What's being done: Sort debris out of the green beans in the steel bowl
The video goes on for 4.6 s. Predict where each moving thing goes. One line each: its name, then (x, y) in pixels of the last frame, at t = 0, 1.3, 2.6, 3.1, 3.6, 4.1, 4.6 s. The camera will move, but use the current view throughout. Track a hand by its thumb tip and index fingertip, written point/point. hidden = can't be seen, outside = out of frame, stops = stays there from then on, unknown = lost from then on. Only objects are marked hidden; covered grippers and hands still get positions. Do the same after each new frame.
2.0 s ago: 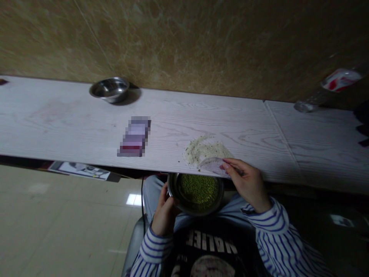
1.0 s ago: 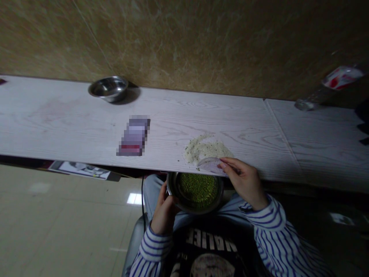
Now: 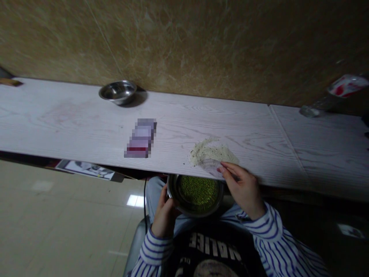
clear plastic semicircular scraper: (212, 166) (205, 162) (225, 159) (234, 169) (223, 162) (234, 152) (234, 148)
steel bowl of green beans: (195, 192) (192, 192) (190, 196) (198, 198) (199, 197) (203, 198) (202, 197)
left hand: (178, 197)/(174, 182) (174, 198)/(170, 181) (174, 203)/(170, 187) (181, 200)/(176, 185) (182, 197)/(176, 182) stops
right hand: (221, 169)/(218, 164) (214, 165)/(210, 160) (235, 163)/(233, 159) (244, 169)/(241, 165) (233, 162)/(228, 159) (244, 153)/(241, 149) (242, 146)/(241, 144)

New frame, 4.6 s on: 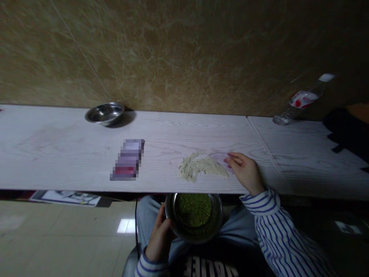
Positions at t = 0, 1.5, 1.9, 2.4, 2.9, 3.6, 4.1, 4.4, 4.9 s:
clear plastic semicircular scraper: (220, 159) (217, 168) (213, 171) (217, 172) (217, 178) (219, 184) (219, 183) (213, 186) (217, 178)
left hand: (176, 218)/(170, 199) (178, 218)/(172, 199) (178, 218)/(173, 200) stops
right hand: (226, 157)/(225, 155) (226, 167)/(223, 164) (220, 170)/(217, 167) (226, 173)/(222, 169) (226, 178)/(223, 174) (230, 184)/(226, 181) (230, 184)/(226, 181) (224, 186)/(219, 182) (227, 179)/(223, 175)

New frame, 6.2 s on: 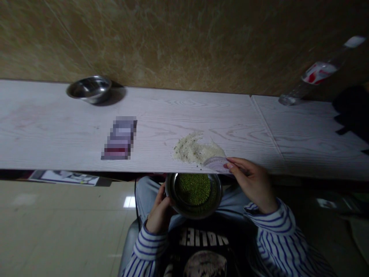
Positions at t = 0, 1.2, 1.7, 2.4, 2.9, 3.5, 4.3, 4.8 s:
clear plastic semicircular scraper: (216, 164) (215, 163) (212, 163) (214, 165) (216, 164) (212, 165) (214, 162) (202, 166)
right hand: (228, 164)/(224, 161) (226, 163)/(223, 159) (224, 163)/(220, 160) (225, 165)/(222, 161) (225, 164)/(222, 161) (223, 165)/(219, 161) (224, 163)/(221, 160) (212, 166)/(209, 162)

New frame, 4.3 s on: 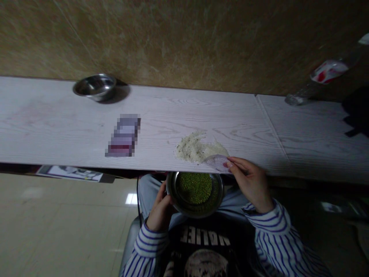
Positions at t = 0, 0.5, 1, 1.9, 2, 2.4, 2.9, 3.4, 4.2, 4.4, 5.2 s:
clear plastic semicircular scraper: (217, 162) (205, 165) (207, 149) (216, 147) (218, 148) (214, 153) (213, 154) (212, 157) (213, 152) (213, 149) (207, 156)
right hand: (228, 163)/(224, 160) (215, 166)/(212, 161) (216, 148)/(211, 144) (225, 146)/(222, 143) (227, 147)/(224, 144) (225, 152)/(222, 148) (224, 153)/(221, 150) (223, 156)/(219, 153) (222, 153)/(218, 149) (223, 149)/(220, 146) (217, 154)/(213, 151)

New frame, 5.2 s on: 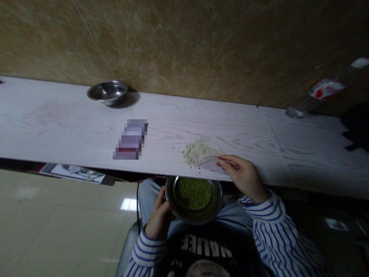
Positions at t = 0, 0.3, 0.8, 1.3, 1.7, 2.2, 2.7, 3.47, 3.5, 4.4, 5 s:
right hand: (221, 161)/(216, 158) (221, 163)/(217, 160) (214, 163)/(210, 160) (218, 157)/(215, 154) (213, 158)/(210, 155) (214, 161)/(211, 157) (217, 163)/(214, 159) (219, 165)/(216, 162) (219, 165)/(216, 162) stops

